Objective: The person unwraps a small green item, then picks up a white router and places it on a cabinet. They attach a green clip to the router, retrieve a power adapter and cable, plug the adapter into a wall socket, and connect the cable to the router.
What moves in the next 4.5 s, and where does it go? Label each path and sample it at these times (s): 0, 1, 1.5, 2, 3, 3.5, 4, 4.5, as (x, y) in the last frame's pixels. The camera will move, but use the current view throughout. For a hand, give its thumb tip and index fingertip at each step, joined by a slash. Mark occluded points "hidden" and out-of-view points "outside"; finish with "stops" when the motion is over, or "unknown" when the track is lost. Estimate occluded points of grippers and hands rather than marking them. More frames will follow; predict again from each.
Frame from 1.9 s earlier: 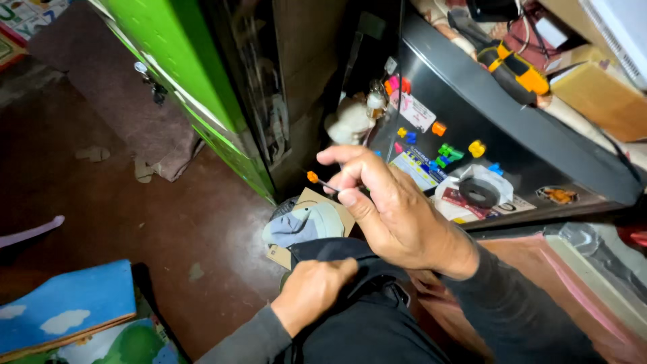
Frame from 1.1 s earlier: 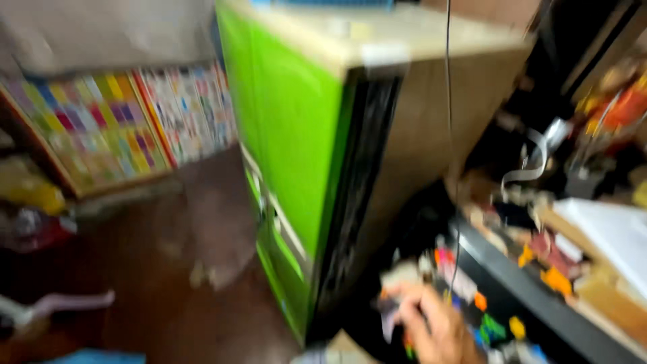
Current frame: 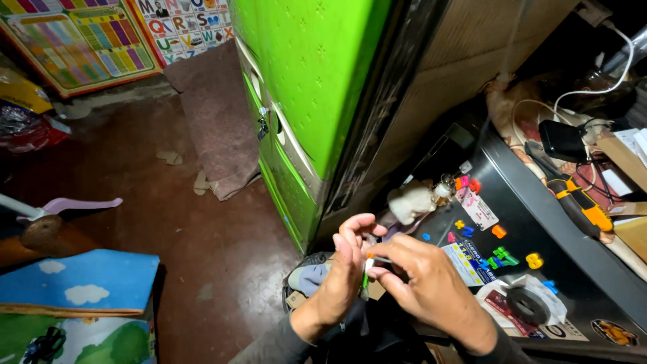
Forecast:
thin black cable with orange tip: (385, 262) (398, 307) (398, 297) (390, 294) (388, 291) (385, 302) (382, 294) (383, 290)
small green and white connector: (367, 271) (375, 249) (367, 249) (366, 252) (365, 245) (351, 251) (363, 250) (360, 243)
small clear plastic wrapper: (354, 288) (348, 265) (352, 328) (347, 330) (357, 329) (354, 323) stops
left hand: (334, 239)/(373, 217) (368, 245)/(375, 243) (367, 250)/(377, 240) (360, 252)/(368, 250) (364, 252)/(368, 243) (344, 242)/(353, 243) (356, 250)/(362, 245) (362, 251)/(366, 242)
right hand: (373, 273)/(368, 252) (394, 289)/(384, 266) (378, 262)/(382, 248) (376, 261)/(377, 247) (373, 257)/(378, 244) (365, 271)/(368, 258) (371, 258)/(375, 247) (369, 258)/(373, 243)

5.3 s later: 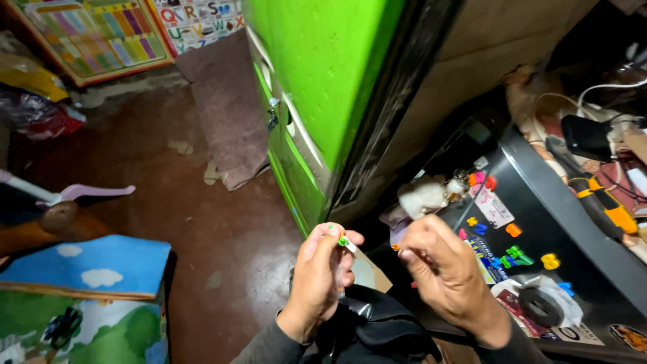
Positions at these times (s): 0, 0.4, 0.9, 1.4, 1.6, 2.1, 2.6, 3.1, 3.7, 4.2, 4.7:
thin black cable with orange tip: (398, 248) (386, 252) (380, 262) (383, 263) (382, 258) (385, 252) (384, 248) (385, 248) (385, 248) (382, 245) (381, 244)
small green and white connector: (344, 241) (348, 237) (347, 245) (349, 245) (348, 239) (349, 232) (353, 233) (353, 234) stops
right hand: (399, 253)/(401, 246) (388, 264)/(389, 250) (382, 270)/(384, 259) (381, 274)/(386, 265) (381, 270)/(387, 261) (386, 261)/(392, 253) (385, 258)/(394, 254) (385, 259)/(394, 254) (384, 256)/(392, 250) (382, 255)/(389, 248) (382, 253)/(388, 246)

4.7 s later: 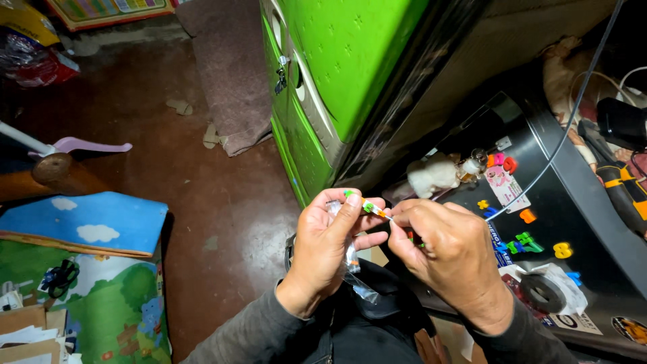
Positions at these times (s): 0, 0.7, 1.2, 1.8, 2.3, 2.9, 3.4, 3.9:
thin black cable with orange tip: (388, 217) (388, 216) (387, 215) (514, 186) (512, 181) (524, 187) (498, 182) (475, 124)
small green and white connector: (366, 205) (368, 204) (368, 206) (375, 213) (390, 215) (472, 244) (439, 225) (468, 171)
small clear plastic wrapper: (353, 268) (355, 268) (355, 268) (354, 289) (350, 296) (323, 274) (304, 259) (352, 251)
left hand: (352, 196)/(358, 194) (355, 196)/(360, 194) (357, 198)/(361, 195) (363, 207)/(368, 205) (347, 215)/(358, 218) (341, 230)/(341, 237) (293, 216)/(297, 223) (319, 208)/(336, 223)
right hand: (392, 228)/(400, 221) (390, 227)/(398, 219) (388, 228)/(394, 215) (393, 226)/(393, 211) (409, 232)/(409, 215) (435, 256)/(440, 246) (428, 237)/(429, 233) (384, 260)/(391, 233)

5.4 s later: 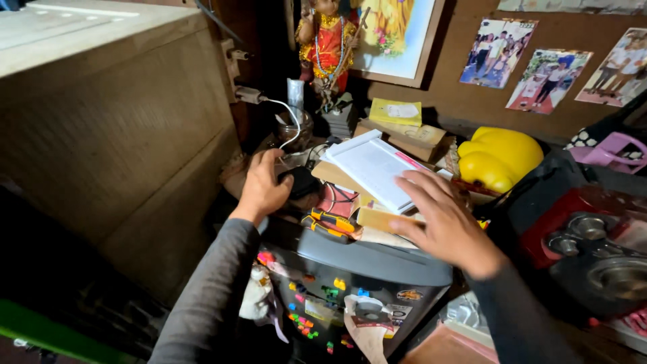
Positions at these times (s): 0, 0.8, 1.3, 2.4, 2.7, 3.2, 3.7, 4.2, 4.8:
white router: (379, 170) (387, 158) (318, 151) outside outside outside outside outside outside
brown cardboard box: hidden hidden hidden (255, 363) outside outside outside stops
left hand: (289, 175)/(280, 150) (384, 166)/(371, 169) (268, 264)/(238, 232) outside outside outside outside outside outside
right hand: (398, 220)/(404, 188) (424, 193)/(427, 182) (366, 171)/(371, 139) outside outside outside outside outside outside

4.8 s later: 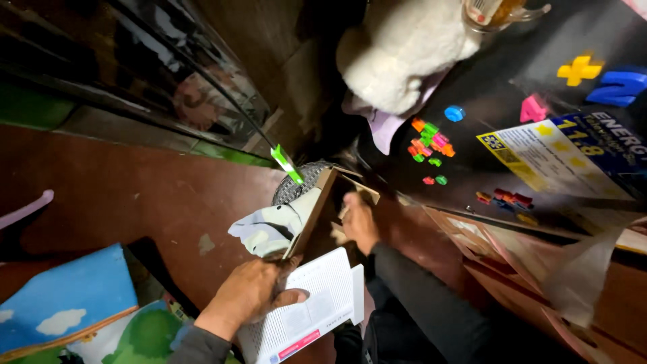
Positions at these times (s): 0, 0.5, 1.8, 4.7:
white router: (308, 305) (316, 309) (341, 313) hidden
black power adapter with cord: hidden hidden (349, 281) outside
left hand: (305, 298)/(299, 254) (315, 302)/(308, 265) (341, 309)/(337, 283) unknown
right hand: (346, 220)/(342, 206) (354, 211)/(357, 200) (324, 253)/(340, 243) outside

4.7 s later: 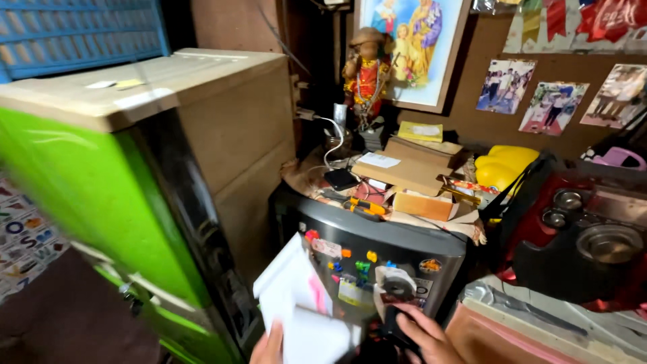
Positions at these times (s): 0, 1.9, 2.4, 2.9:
black power adapter with cord: (399, 324) (329, 205) (329, 205) hidden
right hand: (404, 336)/(399, 313) (218, 344)/(190, 312) outside (238, 357)/(225, 353)

